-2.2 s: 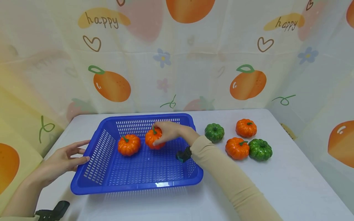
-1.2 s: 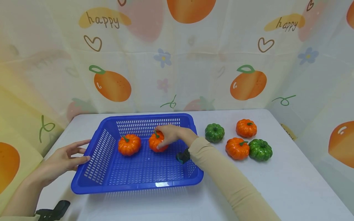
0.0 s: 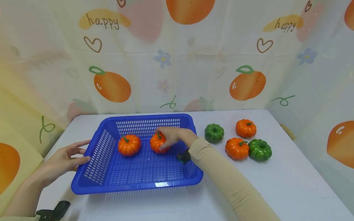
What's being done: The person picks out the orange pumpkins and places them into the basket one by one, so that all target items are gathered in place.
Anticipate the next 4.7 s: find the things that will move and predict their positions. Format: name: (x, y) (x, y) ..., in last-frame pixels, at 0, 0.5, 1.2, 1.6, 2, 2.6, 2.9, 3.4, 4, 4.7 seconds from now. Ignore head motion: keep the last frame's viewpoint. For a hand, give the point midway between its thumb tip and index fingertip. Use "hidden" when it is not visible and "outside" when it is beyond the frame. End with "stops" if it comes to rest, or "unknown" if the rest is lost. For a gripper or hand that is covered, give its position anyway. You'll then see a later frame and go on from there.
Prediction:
right hand: (155, 140) (154, 138) (153, 132) (153, 130) (155, 127) (164, 125) (168, 124) (177, 125) (192, 122) (208, 122)

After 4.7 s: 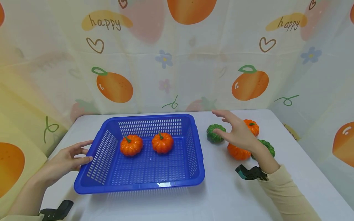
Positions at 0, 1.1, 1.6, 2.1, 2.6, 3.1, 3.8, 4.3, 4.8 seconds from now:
right hand: (210, 122) (226, 130) (230, 133) (231, 136) (233, 139) (234, 141) (235, 144) (236, 142) (235, 145)

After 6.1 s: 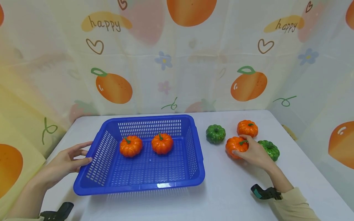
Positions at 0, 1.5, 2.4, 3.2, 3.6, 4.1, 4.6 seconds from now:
small orange pumpkin: (237, 148) (221, 135) (216, 126) (207, 123) (200, 121) (190, 121) (178, 122)
right hand: (233, 143) (217, 132) (211, 124) (202, 121) (194, 119) (185, 119) (172, 120)

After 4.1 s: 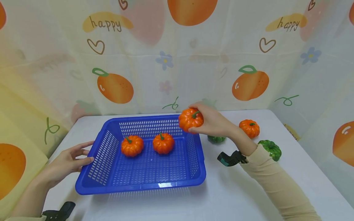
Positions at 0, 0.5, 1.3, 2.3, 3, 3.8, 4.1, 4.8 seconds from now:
small orange pumpkin: (191, 120) (179, 122) (164, 127) (150, 135) (143, 142) (135, 150) (132, 154) (128, 163)
right hand: (185, 119) (173, 120) (159, 125) (144, 134) (137, 141) (130, 149) (128, 153) (123, 162)

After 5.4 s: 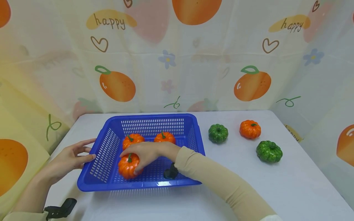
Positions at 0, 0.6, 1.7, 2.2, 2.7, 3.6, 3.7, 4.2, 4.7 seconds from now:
right hand: (124, 164) (122, 169) (120, 167) (118, 164) (123, 157) (137, 145) (140, 141) (159, 124) (175, 118)

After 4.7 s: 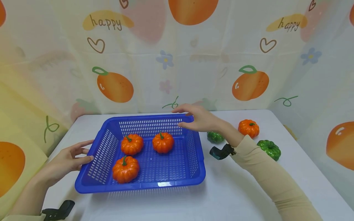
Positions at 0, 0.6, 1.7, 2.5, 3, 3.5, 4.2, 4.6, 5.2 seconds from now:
right hand: (173, 119) (192, 114) (224, 108) (233, 114) (237, 118) (241, 121) (243, 125) stops

